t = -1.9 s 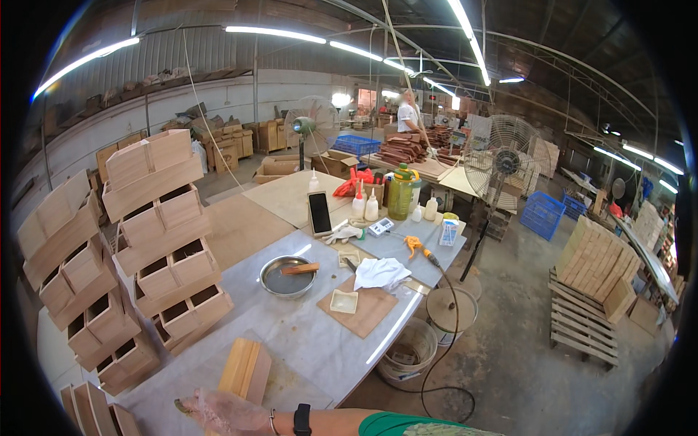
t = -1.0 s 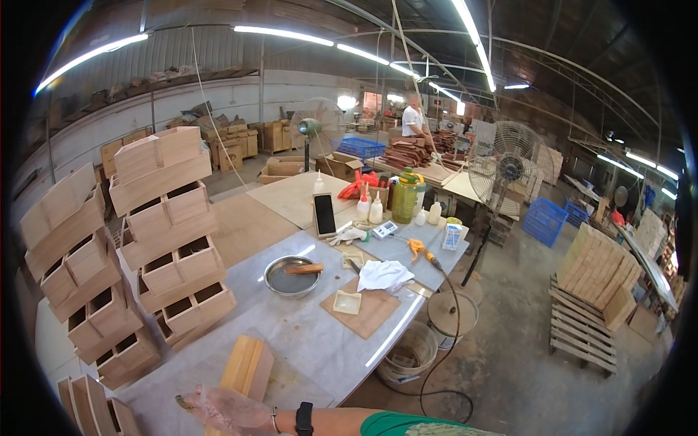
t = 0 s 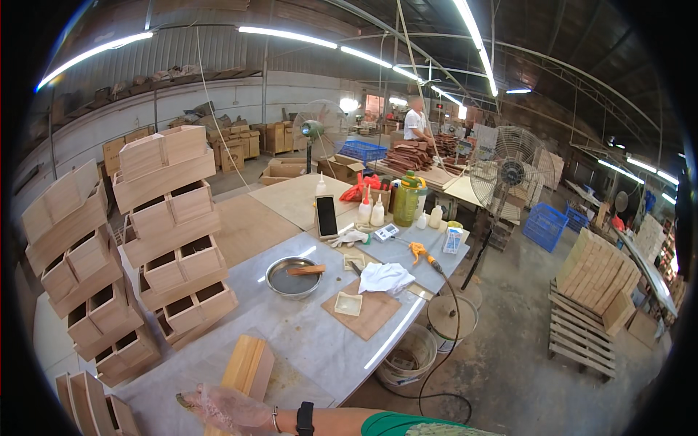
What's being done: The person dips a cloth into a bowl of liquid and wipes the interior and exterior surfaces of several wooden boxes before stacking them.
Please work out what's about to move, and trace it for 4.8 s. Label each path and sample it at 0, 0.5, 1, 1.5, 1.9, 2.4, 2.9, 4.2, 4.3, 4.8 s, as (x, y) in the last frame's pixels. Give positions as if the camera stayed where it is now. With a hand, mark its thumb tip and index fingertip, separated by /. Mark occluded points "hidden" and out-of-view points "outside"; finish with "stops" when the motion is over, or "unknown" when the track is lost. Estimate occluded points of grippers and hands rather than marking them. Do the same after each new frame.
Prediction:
left hand: outside/(216, 430) outside/(219, 426) outside/(219, 423) (240, 434)/(224, 425) (239, 434)/(228, 428) (238, 435)/(232, 432) outside/(233, 433) outside/(228, 429) stops

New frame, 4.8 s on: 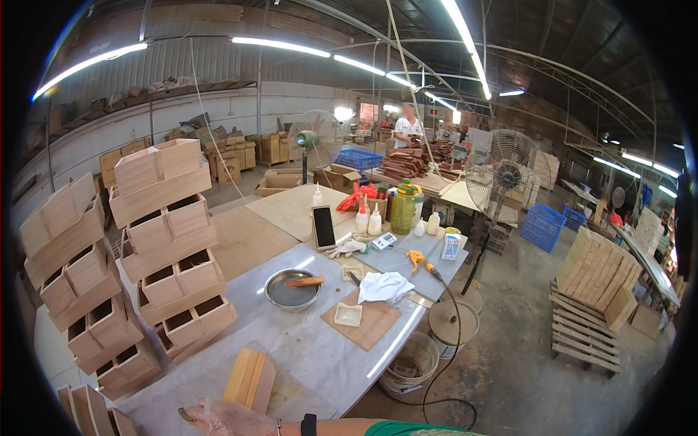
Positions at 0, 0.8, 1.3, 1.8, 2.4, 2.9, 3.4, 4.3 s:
right hand: (218, 433)/(195, 415) (206, 427)/(193, 414) (206, 431)/(193, 419) (207, 431)/(191, 418) (209, 429)/(193, 414) (208, 427)/(194, 413) (206, 425)/(193, 412) (209, 430)/(192, 415)

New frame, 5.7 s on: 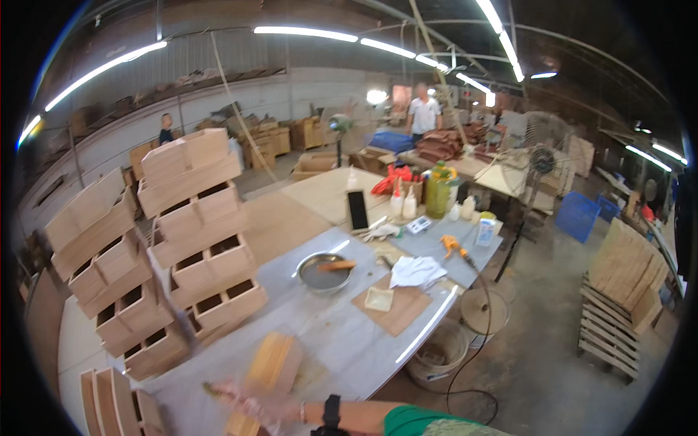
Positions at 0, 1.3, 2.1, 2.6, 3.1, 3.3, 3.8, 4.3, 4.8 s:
small green wiping cloth: (212, 389) hidden (281, 284) (221, 332) (219, 346) (192, 350) (211, 313) (207, 315) (192, 368)
long oiled wooden box: (267, 379) (229, 382) (237, 374) (240, 366) (241, 366) (240, 370) (241, 362) (239, 360) (239, 372)
left hand: outside/(248, 421) (226, 401)/(184, 368) (251, 404)/(215, 378) (253, 396)/(220, 371) stops
right hand: (233, 406)/(212, 385) (334, 284)/(336, 283) (293, 293)/(286, 281) (240, 345)/(234, 337) (234, 353)/(225, 347) (212, 353)/(203, 347) (234, 316)/(224, 308) (227, 328)/(221, 324) (214, 375)/(199, 366)

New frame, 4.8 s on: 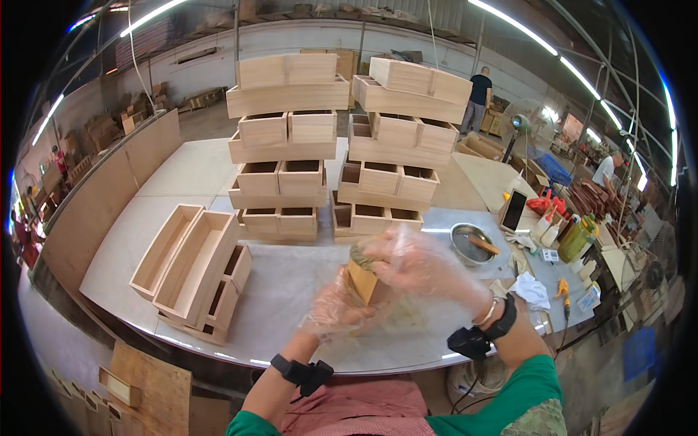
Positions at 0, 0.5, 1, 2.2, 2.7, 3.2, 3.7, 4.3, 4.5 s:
small green wiping cloth: (361, 256) (368, 272) (449, 261) (388, 306) (399, 296) (346, 306) (330, 318) (355, 338) (392, 330)
long oiled wooden box: (374, 282) (383, 268) (363, 270) (388, 322) stops
left hand: (378, 308)/(355, 269) (376, 309)/(353, 271) (372, 289)/(345, 268) (358, 357)/(340, 312) (358, 357)/(341, 315) stops
right hand: (380, 273)/(370, 259) (395, 284)/(388, 271) (451, 271)/(449, 260) (384, 324)/(384, 318) (398, 313)/(396, 307) (361, 332)/(356, 324) (348, 336)/(336, 326) (380, 352)/(374, 341) (387, 345)/(382, 334)

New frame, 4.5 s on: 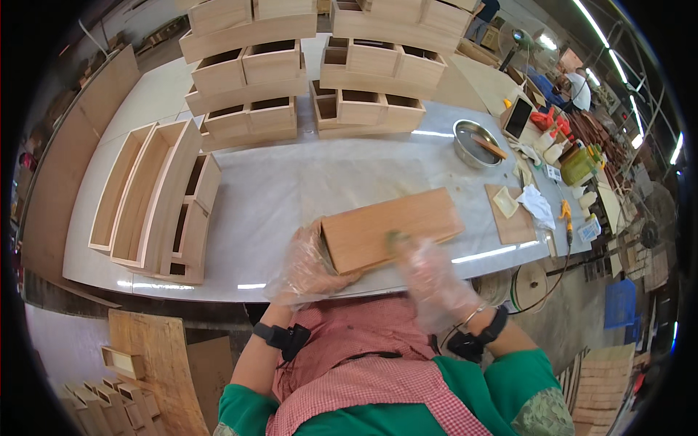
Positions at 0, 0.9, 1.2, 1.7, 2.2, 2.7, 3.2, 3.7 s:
small green wiping cloth: (397, 241) (454, 221) (433, 181) (404, 174) (335, 250) (370, 232) (405, 214) (437, 196)
long oiled wooden box: (390, 231) (391, 230) (387, 232) (327, 276) (165, 383) (121, 325) (122, 334) (119, 336)
left hand: (356, 272)/(336, 226) (360, 275)/(340, 229) (358, 280)/(337, 230) (272, 291)/(264, 257) (162, 389)/(151, 387) (143, 326)/(139, 318) (138, 331)/(138, 329) (114, 307)/(108, 307)
right hand: (391, 259)/(385, 245) (454, 233)/(454, 225) (444, 198)/(442, 190) (409, 185)/(401, 183) (323, 231)/(323, 238) (291, 200)/(293, 207) (297, 187)/(298, 194) (443, 190)/(440, 197)

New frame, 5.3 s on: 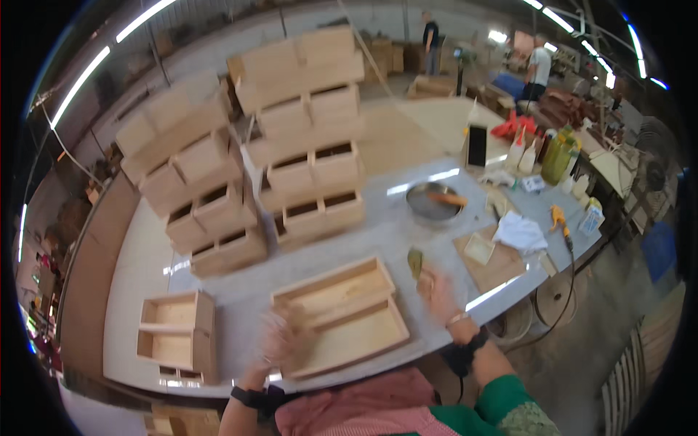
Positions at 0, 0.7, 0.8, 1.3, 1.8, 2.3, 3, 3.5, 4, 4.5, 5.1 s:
small green wiping cloth: (416, 262) (395, 262) (394, 261) (407, 266) (385, 283) (398, 267) (411, 268) (420, 269) (375, 263) (305, 278) (279, 330)
long wooden box with a knot inside: (333, 290) (329, 295) (329, 296) (325, 296) (327, 294) (329, 293) (327, 295) (327, 294) (326, 295) (313, 296) (311, 297)
long pale wooden box: (346, 339) (344, 338) (344, 338) (341, 335) (346, 334) (348, 332) (345, 331) (345, 331) (342, 331) (324, 340) (316, 346)
left hand: (310, 331)/(295, 307) (291, 336)/(280, 317) (291, 336)/(282, 316) (298, 332)/(284, 311) (323, 329)/(321, 319) (322, 332)/(320, 323) (322, 336)/(319, 325) (323, 332)/(319, 323) (324, 331)/(321, 321) (318, 330)/(305, 310) (293, 341)/(288, 332)
right hand: (423, 270)/(419, 271) (402, 260)/(396, 264) (402, 258)/(396, 263) (415, 275)/(410, 265) (394, 298)/(388, 289) (409, 269)/(407, 260) (440, 209)/(442, 209) (433, 278)/(421, 267) (385, 272)/(379, 263) (312, 282)/(310, 279) (290, 339)/(281, 333)

